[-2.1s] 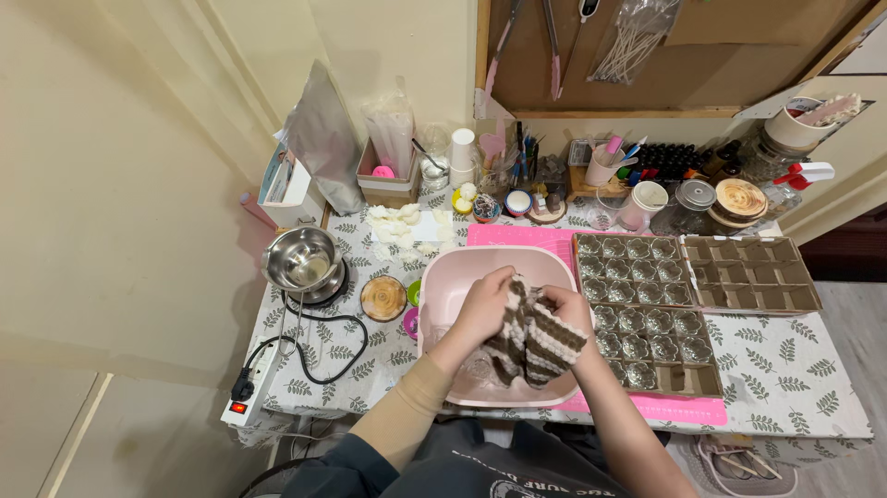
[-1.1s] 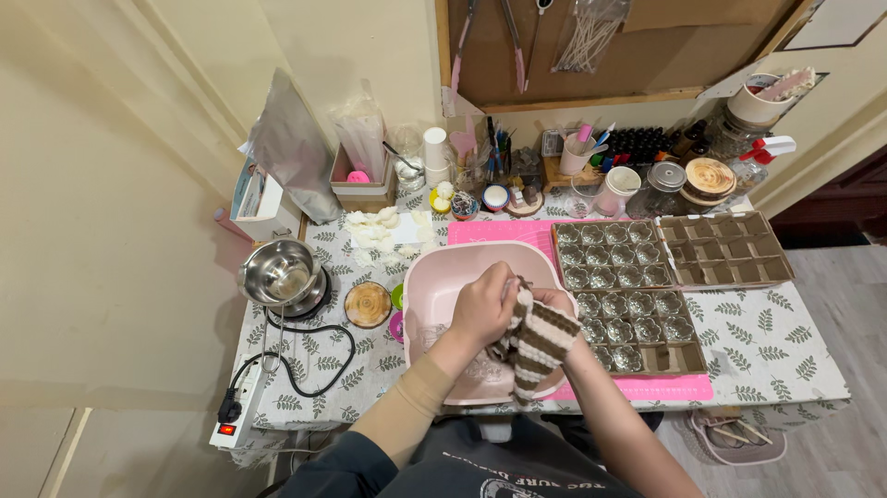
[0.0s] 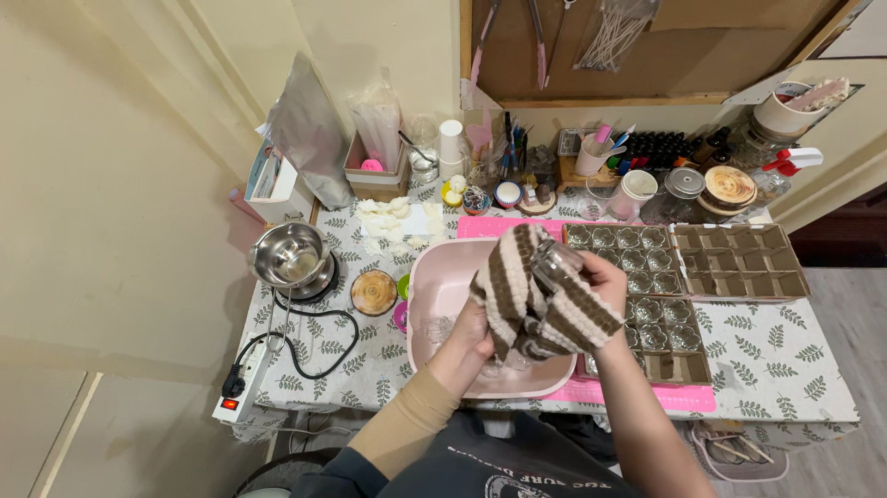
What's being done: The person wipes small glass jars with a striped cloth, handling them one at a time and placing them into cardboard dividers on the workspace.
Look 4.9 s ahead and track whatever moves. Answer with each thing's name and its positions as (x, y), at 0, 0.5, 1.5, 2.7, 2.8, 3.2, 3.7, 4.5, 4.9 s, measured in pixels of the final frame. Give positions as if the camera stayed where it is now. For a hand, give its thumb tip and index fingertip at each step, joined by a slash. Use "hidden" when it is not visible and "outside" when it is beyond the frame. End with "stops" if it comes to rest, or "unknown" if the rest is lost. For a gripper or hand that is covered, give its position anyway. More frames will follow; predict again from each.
brown and white striped cloth: (538, 302) (522, 296) (532, 296) (539, 275) (532, 277) (531, 281) (541, 292) (543, 299) (573, 303)
small glass jar: (557, 263) (556, 265) (555, 270) hidden hidden hidden hidden (539, 243) (548, 261)
left hand: (492, 275)/(519, 268) (530, 282)/(537, 260) (519, 271)/(524, 261) (527, 262)/(538, 249) (525, 265)/(529, 251) (519, 256)/(521, 240) (510, 256)/(523, 233) (538, 264)/(538, 247) (567, 273)/(563, 256)
right hand: (556, 273)/(558, 254) (538, 282)/(545, 272) (540, 270)/(556, 272) (536, 281)/(558, 241) (532, 290)/(551, 245) (532, 286)/(546, 245) (550, 242)/(543, 263) (556, 253)/(561, 236) (572, 271)/(574, 245)

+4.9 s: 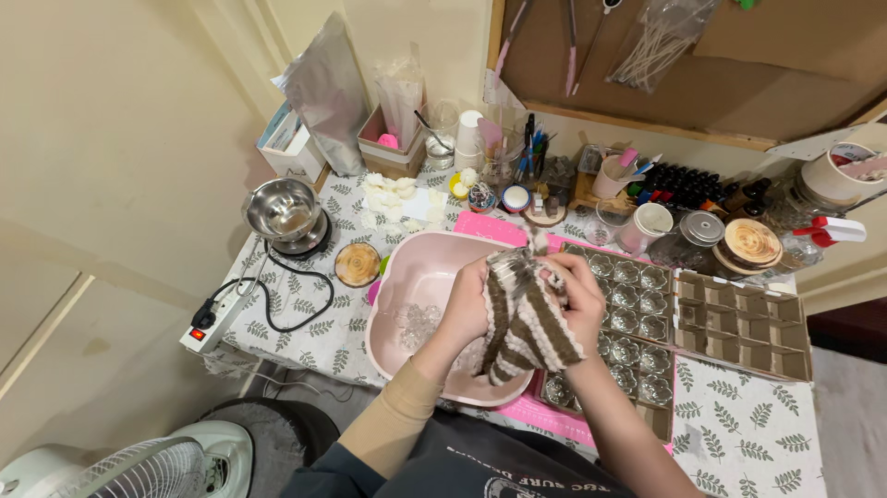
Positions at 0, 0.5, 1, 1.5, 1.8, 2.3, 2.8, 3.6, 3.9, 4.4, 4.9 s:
brown and white striped cloth: (524, 318) (532, 321) (534, 325) (554, 331) (529, 330) (498, 322) (477, 322) (462, 306) (462, 307) (534, 329) (590, 349)
small glass jar: (510, 270) (523, 274) (555, 282) (539, 297) (539, 278) (550, 300) (636, 315) (624, 408) (619, 408) hidden hidden
left hand: (525, 287)/(527, 268) (526, 285)/(527, 268) (534, 292)/(534, 277) (514, 286)/(526, 271) (515, 277)/(519, 258) (530, 306)/(524, 281) (472, 278)/(474, 261) (440, 251)/(460, 250) (452, 255)/(467, 252) (513, 308)/(530, 305) (492, 275)/(517, 272)
right hand: (532, 286)/(541, 260) (548, 296)/(561, 256) (555, 295)/(557, 266) (568, 270)/(559, 281) (564, 309)/(562, 275) (536, 331)/(545, 268) (617, 332)/(643, 295) (609, 412)/(639, 400) (602, 409)/(634, 402) (562, 338)/(558, 326) (636, 322)/(622, 309)

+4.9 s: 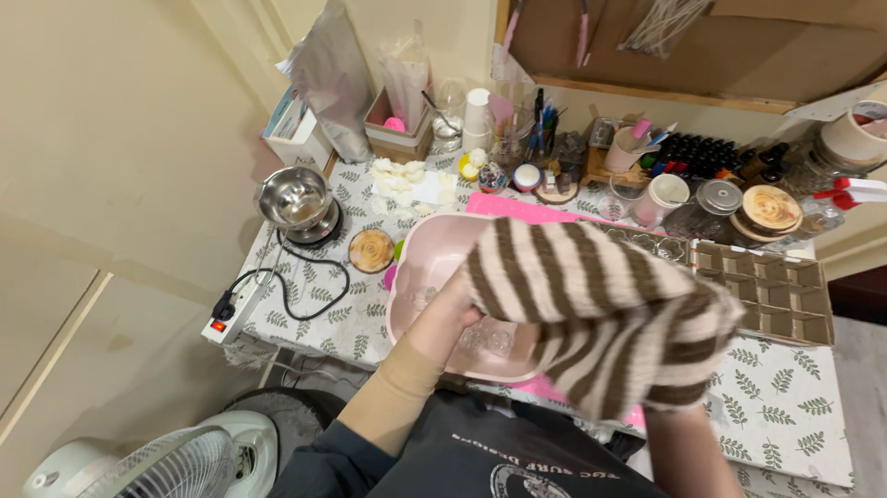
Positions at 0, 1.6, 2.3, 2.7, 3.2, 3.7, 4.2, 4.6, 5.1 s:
brown and white striped cloth: (610, 311) (594, 268) (528, 280) (528, 251) (520, 268) (525, 265) (512, 278) (522, 277) (530, 266)
small glass jar: hidden (527, 233) (509, 232) (494, 222) (494, 229) (493, 235) (492, 240) (503, 235) (493, 249)
left hand: (508, 243)/(532, 239) (514, 253)/(513, 203) (491, 214)/(485, 216) (488, 199)/(476, 218) (482, 217)/(477, 230) (476, 216)/(471, 234) (476, 217)/(479, 230) (489, 220)/(488, 235) (491, 234)/(481, 260)
right hand: (658, 281)/(643, 269) (560, 237)/(568, 229) (522, 264)/(527, 260) (499, 235)/(505, 225) (491, 259)/(498, 253) (493, 253)/(499, 245) (491, 271)/(498, 247) (506, 259)/(515, 242) (503, 261)/(512, 249)

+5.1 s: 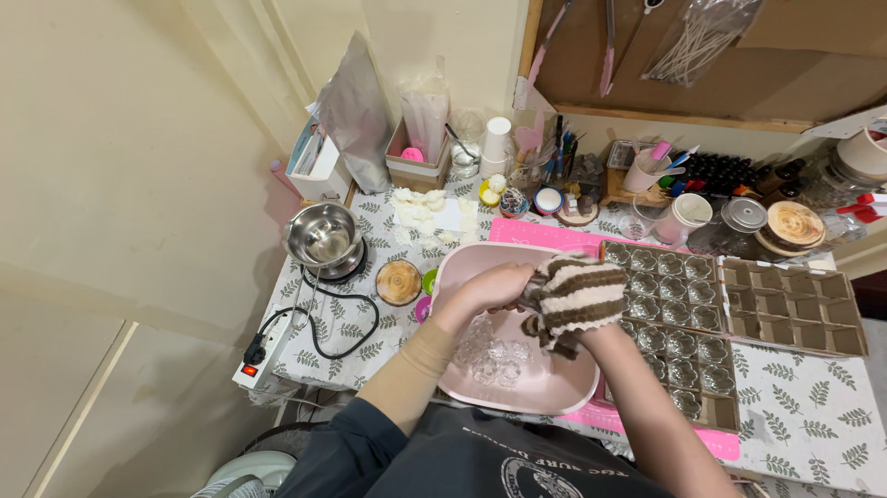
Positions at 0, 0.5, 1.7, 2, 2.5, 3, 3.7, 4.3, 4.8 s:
brown and white striped cloth: (574, 299) (569, 307) (575, 301) (588, 300) (582, 298) (572, 280) (569, 277) (569, 280) (562, 281)
small glass jar: (535, 284) hidden (561, 269) (554, 278) (617, 246) (593, 249) (557, 254) hidden hidden
left hand: (533, 269)/(523, 295) (538, 251)/(536, 258) (557, 242)/(545, 257) (542, 247)/(541, 261) (506, 289)/(516, 315) (543, 255)/(549, 240) (548, 231)/(540, 231) (566, 253)/(569, 250) (543, 267)/(533, 232)
right hand: (546, 295)/(553, 282) (547, 292)/(557, 285) (564, 281)/(570, 271) (559, 279)/(565, 267) (579, 258)/(588, 246) (550, 280)/(557, 263) (552, 279)/(560, 258) (556, 278)/(559, 269) (555, 272)/(553, 267)

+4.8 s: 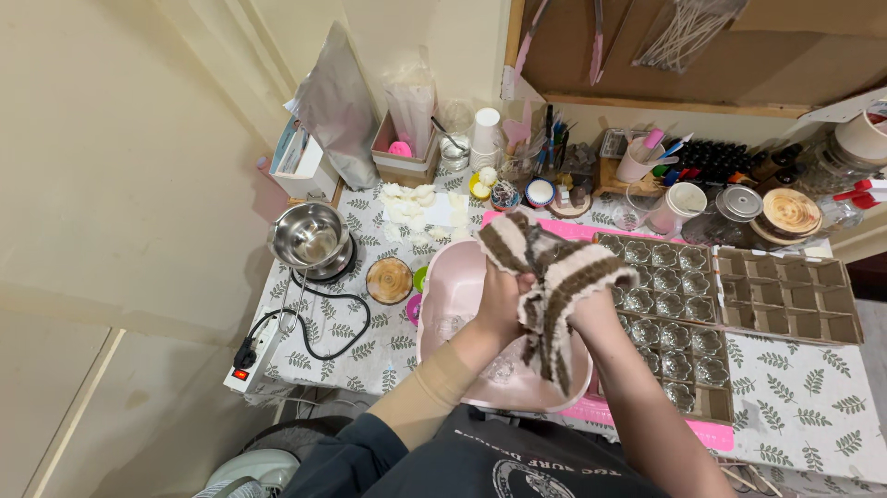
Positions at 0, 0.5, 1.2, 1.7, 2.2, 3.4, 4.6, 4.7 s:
brown and white striped cloth: (557, 281) (547, 314) (548, 292) (547, 299) (594, 291) (583, 311) (568, 296) (571, 291)
small glass jar: hidden hidden hidden hidden (555, 266) (569, 272) (613, 256) (622, 253)
left hand: (537, 269)/(526, 233) (528, 242)/(522, 256) (513, 231)/(511, 229) (525, 230)/(517, 237) (494, 234)/(466, 172) (571, 307)/(559, 240) (493, 278)/(480, 287) (489, 293)/(495, 306)
right hand: (551, 270)/(550, 265) (543, 275)/(541, 276) (535, 267)/(536, 254) (553, 272)/(553, 265) (586, 270)/(588, 248) (528, 264)/(528, 254) (575, 255)/(577, 240) (579, 253)/(582, 236)

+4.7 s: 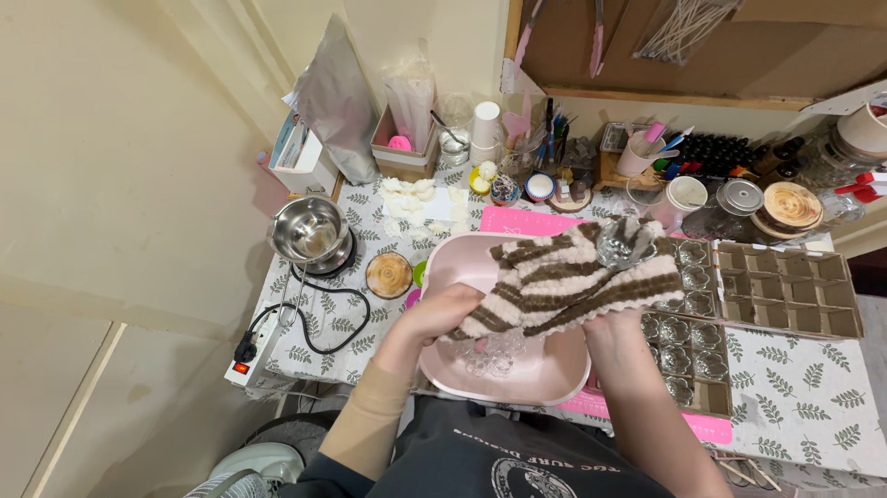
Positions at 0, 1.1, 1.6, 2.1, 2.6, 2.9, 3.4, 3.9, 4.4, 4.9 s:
brown and white striped cloth: (571, 284) (572, 279) (575, 275) (535, 276) (536, 301) (552, 278) (516, 271) (513, 282) (577, 309) (631, 349)
small glass jar: (624, 245) hidden (535, 262) (485, 243) (556, 276) (745, 327) (711, 395) (708, 391) (704, 394) hidden
left hand: (489, 286)/(495, 299) (533, 273)/(521, 252) (529, 275)/(530, 255) (479, 252)/(485, 222) (539, 283)/(540, 259) (521, 259)/(529, 242) (498, 256)/(502, 255) (497, 264)/(501, 259) (525, 270)/(559, 270) (524, 318)/(536, 280)
right hand: (580, 244)/(583, 227) (549, 260)/(556, 240) (550, 256)/(555, 233) (624, 285)/(627, 273) (561, 318)/(559, 259) (721, 341)/(760, 317) (695, 394)/(734, 392) (689, 390)/(726, 386) (586, 335)/(576, 327) (655, 325)/(647, 309)

